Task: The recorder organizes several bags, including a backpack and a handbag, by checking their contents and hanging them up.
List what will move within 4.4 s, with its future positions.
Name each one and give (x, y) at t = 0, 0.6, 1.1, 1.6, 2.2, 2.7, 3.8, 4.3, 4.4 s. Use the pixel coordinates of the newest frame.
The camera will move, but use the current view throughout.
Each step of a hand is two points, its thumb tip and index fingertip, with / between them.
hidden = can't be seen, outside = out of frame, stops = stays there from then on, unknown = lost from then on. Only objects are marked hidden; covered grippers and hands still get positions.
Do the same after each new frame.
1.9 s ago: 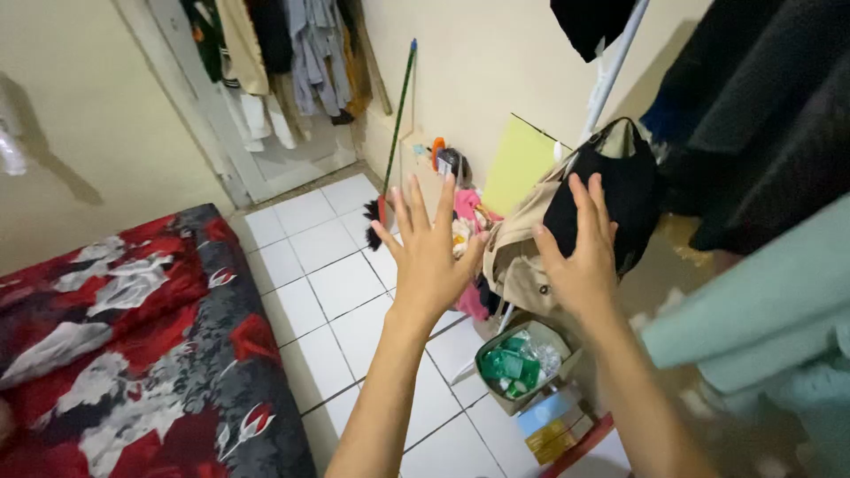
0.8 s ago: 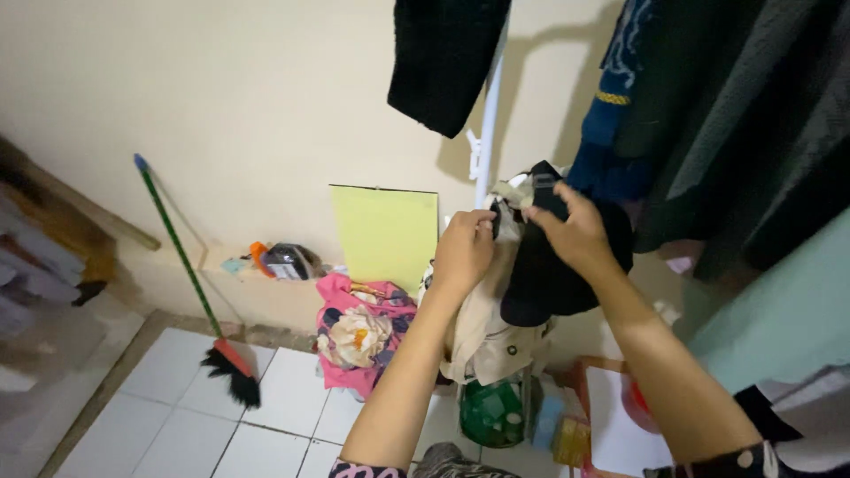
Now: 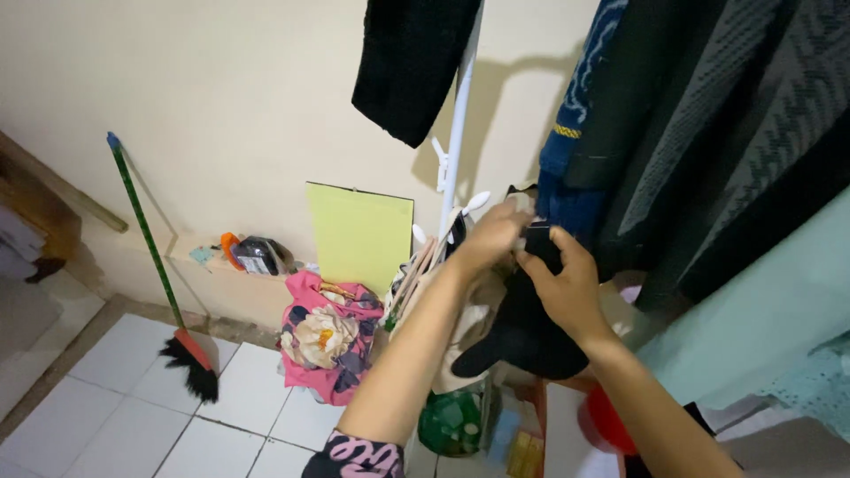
black baseball cap: (529, 325) (515, 344) (399, 368) (265, 331) (223, 339) (209, 370) (313, 289) (347, 286) (335, 254)
beige baseball cap: (521, 210) (416, 256) (285, 354) (213, 306) (164, 356) (148, 403) (317, 222) (333, 221) (317, 183)
black velvet peci hat: (409, 64) (409, 64) (409, 64) (409, 64) (409, 64) (409, 64) (409, 64) outside outside
left hand: (526, 210)/(527, 220) (352, 209)/(376, 204) (256, 301)/(195, 237) (105, 270)/(174, 240) (99, 319)/(151, 296) (66, 365)/(126, 341) (326, 136)/(318, 146) outside outside
right hand: (522, 252)/(527, 246) (498, 272)/(479, 273) (368, 302)/(354, 277) (245, 254)/(245, 216) (180, 272)/(170, 251) (150, 329)/(131, 331) (358, 188)/(341, 167) (354, 190)/(343, 178) (344, 147)/(335, 136)

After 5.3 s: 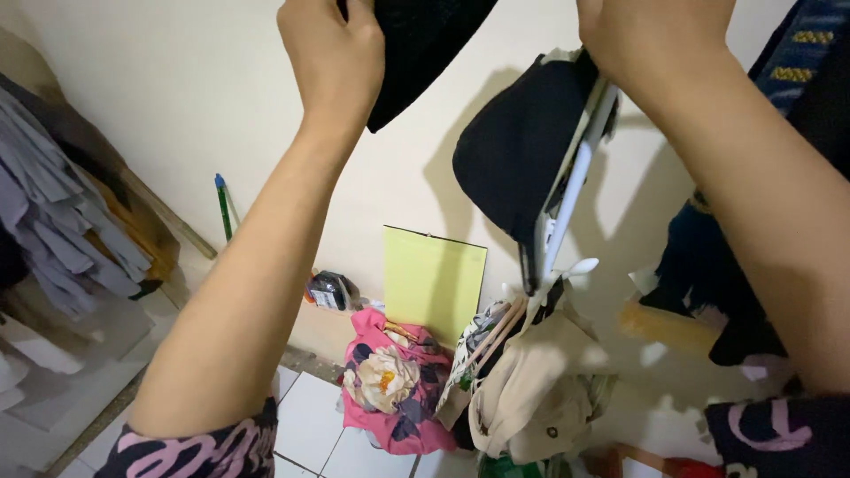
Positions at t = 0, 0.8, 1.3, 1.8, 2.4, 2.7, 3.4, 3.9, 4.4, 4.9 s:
black baseball cap: (521, 153) (475, 222) (475, 222) (475, 222) (475, 222) (475, 222) (475, 222) (475, 222) hidden hidden
beige baseball cap: (579, 139) (566, 162) (566, 162) (566, 162) hidden hidden hidden hidden hidden hidden
black velvet peci hat: (418, 40) (501, 65) (513, 67) (334, 158) (274, 318) (291, 326) (287, 353) (234, 364) (162, 461) outside
left hand: outside/(356, 29) (420, 124)/(425, 107) (474, 46)/(467, 32) (329, 117)/(324, 107) (296, 383)/(252, 344) (300, 395)/(282, 375) (279, 390)/(221, 375) (203, 414)/(207, 394) (162, 466)/(155, 441) outside
right hand: outside/(606, 11) (617, 23)/(615, 25) outside/(623, 11) (370, 123)/(390, 97) (329, 254)/(315, 240) (340, 272)/(309, 268) (305, 315)/(300, 296) (322, 296)/(322, 287) (207, 349)/(220, 299) (192, 392)/(201, 323)

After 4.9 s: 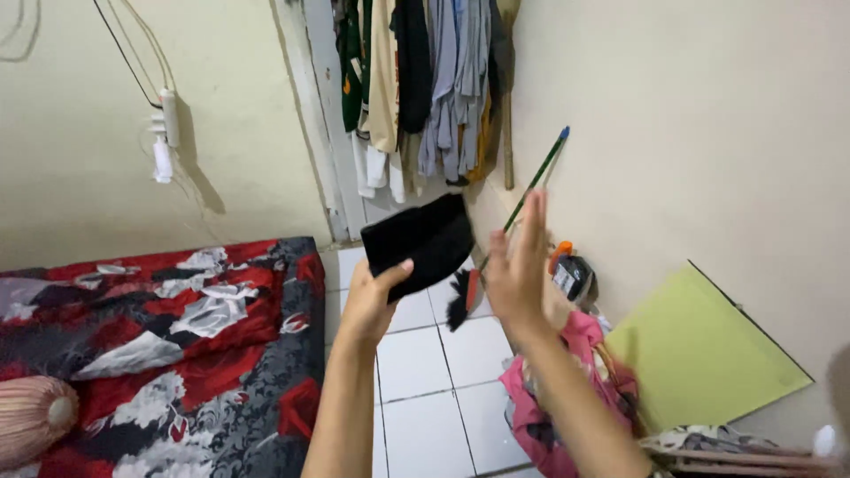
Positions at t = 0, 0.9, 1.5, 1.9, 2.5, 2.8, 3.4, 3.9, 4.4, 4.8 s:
black velvet peci hat: (420, 246) (402, 227) (389, 223) (410, 241) (474, 232) (472, 288) (482, 285) (554, 232) (558, 224) (498, 261)
left hand: (415, 270)/(417, 248) (427, 256)/(430, 235) (421, 251)/(430, 246) (431, 263)/(430, 250) (483, 317)/(456, 253) (462, 253)/(422, 187) (471, 266)/(460, 220) (497, 315)/(488, 268) (467, 307)/(450, 268) (483, 309)/(477, 274)
right hand: (494, 241)/(526, 203) (517, 250)/(516, 244) (512, 238)/(559, 196) (479, 240)/(520, 189) (469, 252)/(456, 247) (470, 274)/(470, 247) (489, 272)/(501, 255) (541, 241)/(569, 234) (546, 233)/(558, 217) (519, 251)/(541, 233)

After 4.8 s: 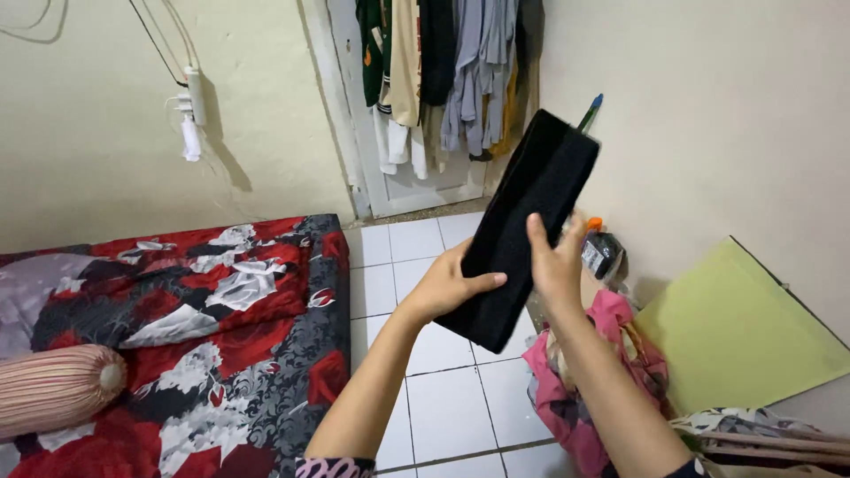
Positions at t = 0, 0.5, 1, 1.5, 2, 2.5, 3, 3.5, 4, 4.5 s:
black velvet peci hat: (518, 228) (515, 242) (618, 194) (713, 222) outside outside outside outside outside outside
patterned handbag: (737, 428) (737, 428) (737, 428) (737, 428) (737, 428) (737, 428) (737, 428) (737, 428) (707, 422) (683, 418)
left hand: (501, 277)/(497, 242) (491, 291)/(491, 235) (556, 271)/(554, 204) (659, 205)/(680, 210) outside outside outside outside (788, 440)/(789, 425) (773, 420)/(770, 425)
right hand: (540, 218)/(563, 200) (557, 199)/(593, 162) (613, 196)/(718, 160) (799, 247)/outside unknown

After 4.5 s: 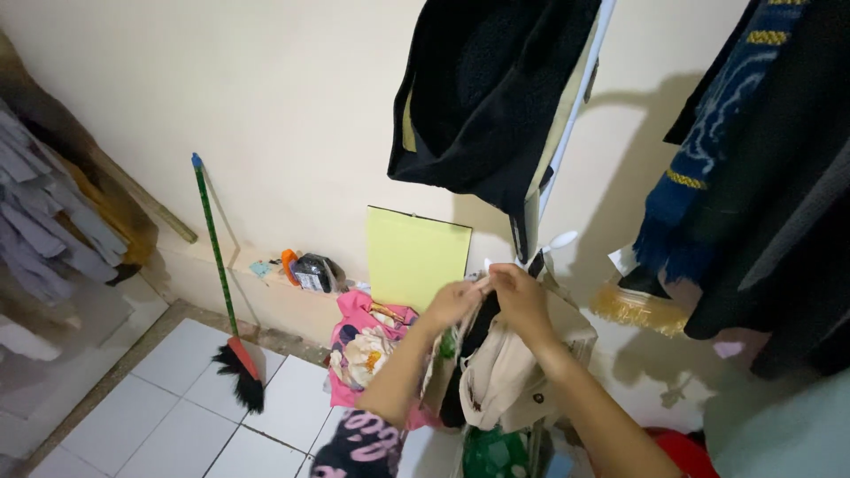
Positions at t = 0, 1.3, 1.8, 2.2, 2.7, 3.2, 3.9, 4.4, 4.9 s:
patterned handbag: (445, 352) (305, 417) (330, 400) (351, 371) (368, 377) (351, 365) (405, 357) (431, 348) (453, 341)
black sling bag with orange lining: (458, 392) (458, 392) (458, 392) (433, 381) (446, 371) (438, 374) (426, 392) (418, 451) outside
left hand: (479, 294)/(481, 296) (257, 307)/(284, 318) (295, 288)/(318, 283) (336, 275)/(352, 273) (347, 280)/(362, 279) (345, 278)/(358, 275) (428, 209)/(444, 217) (479, 292)/(482, 253) (276, 277)/(302, 271)
right hand: (493, 273)/(490, 268) (303, 312)/(298, 306) (348, 308)/(357, 294) (466, 280)/(503, 275) (498, 277)/(518, 284) (494, 254)/(492, 258) (443, 316)/(441, 323) (409, 346)/(406, 348) (294, 318)/(293, 321)

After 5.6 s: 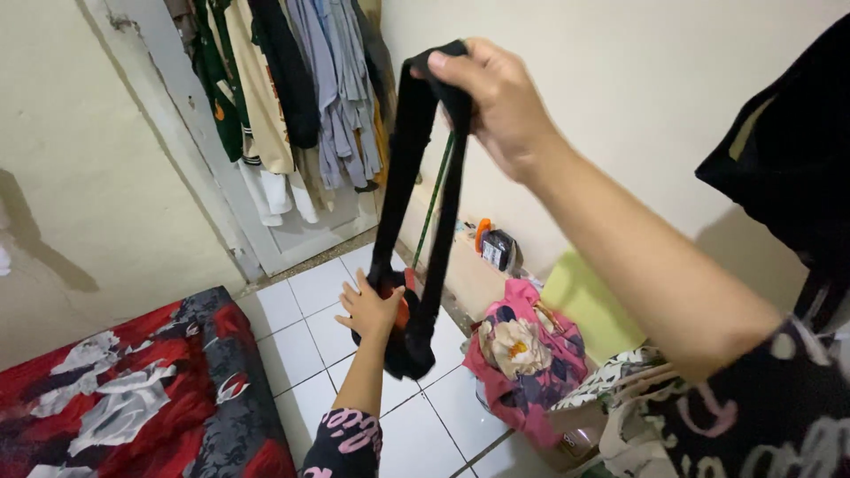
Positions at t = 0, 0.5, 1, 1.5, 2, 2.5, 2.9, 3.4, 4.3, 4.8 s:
black sling bag with orange lining: (401, 332) (445, 329) (439, 334) (403, 363) (446, 332) (454, 313) (458, 306) (454, 313) (448, 368) (429, 328)
left hand: (402, 288)/(359, 269) (405, 265)/(391, 271) (400, 174)/(414, 184) (402, 136)/(421, 163) (462, 298)/(443, 269) (422, 295)/(429, 292) (405, 286)/(419, 281) (421, 277)/(431, 274) (397, 305)/(410, 300) (394, 304)/(403, 294)
right hand: (439, 63)/(434, 69) (558, 75)/(577, 88) (583, 111)/(603, 100) (401, 347)/(411, 322) (445, 252)/(445, 256) (470, 270)/(477, 267) (500, 279)/(503, 266) (450, 356)/(442, 331) (447, 323)/(455, 328) (422, 327)/(444, 318)

